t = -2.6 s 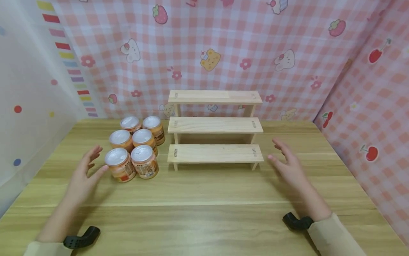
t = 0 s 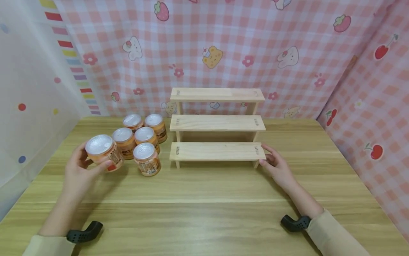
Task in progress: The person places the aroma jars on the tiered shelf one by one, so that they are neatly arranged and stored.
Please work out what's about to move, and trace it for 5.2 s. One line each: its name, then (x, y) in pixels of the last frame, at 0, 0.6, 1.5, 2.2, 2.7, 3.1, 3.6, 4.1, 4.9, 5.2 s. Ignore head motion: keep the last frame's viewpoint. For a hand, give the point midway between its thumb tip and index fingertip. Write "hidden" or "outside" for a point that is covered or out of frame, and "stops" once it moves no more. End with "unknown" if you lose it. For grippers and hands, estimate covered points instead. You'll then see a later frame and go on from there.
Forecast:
orange aroma jar with white lid: (104, 153) (110, 139) (162, 116) (184, 90) (193, 72) (197, 70) (199, 76) (200, 79) stops
left hand: (107, 149) (113, 135) (164, 112) (185, 85) (193, 67) (196, 66) (198, 71) (200, 74) (196, 76) (191, 82)

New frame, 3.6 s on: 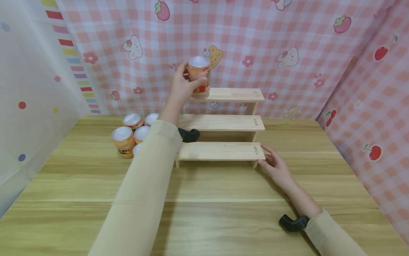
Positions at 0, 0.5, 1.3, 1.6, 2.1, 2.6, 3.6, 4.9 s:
orange aroma jar with white lid: (137, 151) (137, 151) (137, 151) (137, 151) (137, 151) (137, 151) (137, 151) (146, 159)
left hand: (198, 71) (200, 74) (196, 76) (191, 82) (176, 99) (156, 118) (141, 145) (145, 154)

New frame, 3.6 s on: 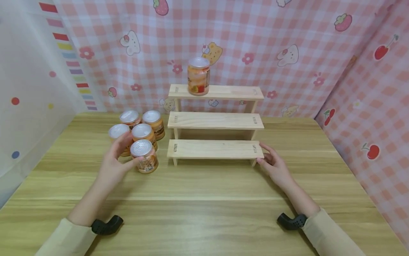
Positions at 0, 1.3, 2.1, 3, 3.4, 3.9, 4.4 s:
orange aroma jar with white lid: (144, 156) (144, 157) (144, 153) (168, 140) (185, 133) (207, 121) (227, 98)
left hand: (139, 144) (143, 152) (143, 148) (166, 136) (184, 128) (204, 116) (224, 92)

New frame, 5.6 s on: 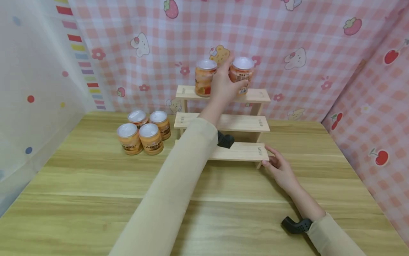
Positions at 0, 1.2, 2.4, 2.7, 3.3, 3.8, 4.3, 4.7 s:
left hand: (238, 69) (236, 74) (212, 103) (197, 113) (160, 122) (134, 128) (120, 127) (123, 132)

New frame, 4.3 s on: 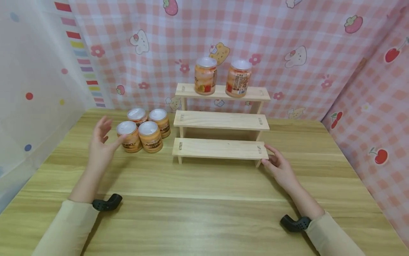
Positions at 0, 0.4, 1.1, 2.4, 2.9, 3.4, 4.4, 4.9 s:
orange mango aroma jar with white lid: (130, 137) (130, 137) (129, 136) (117, 129) (125, 123) (146, 115) (192, 106) (201, 105)
left hand: (119, 125) (122, 130) (131, 132) (120, 125) (128, 119) (149, 112) (191, 101) (200, 100)

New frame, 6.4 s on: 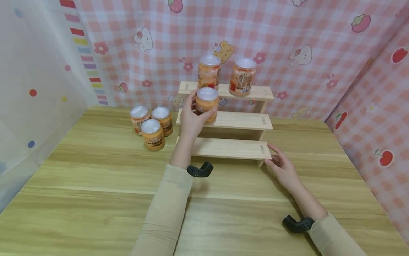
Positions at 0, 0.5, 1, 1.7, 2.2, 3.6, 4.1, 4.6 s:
orange mango aroma jar with white lid: (153, 135) (153, 135) (153, 135) (153, 135) (153, 135) (152, 135) (151, 131) (161, 132)
left hand: (206, 100) (199, 100) (185, 109) (158, 122) (150, 128) (154, 130) (153, 128) (162, 127)

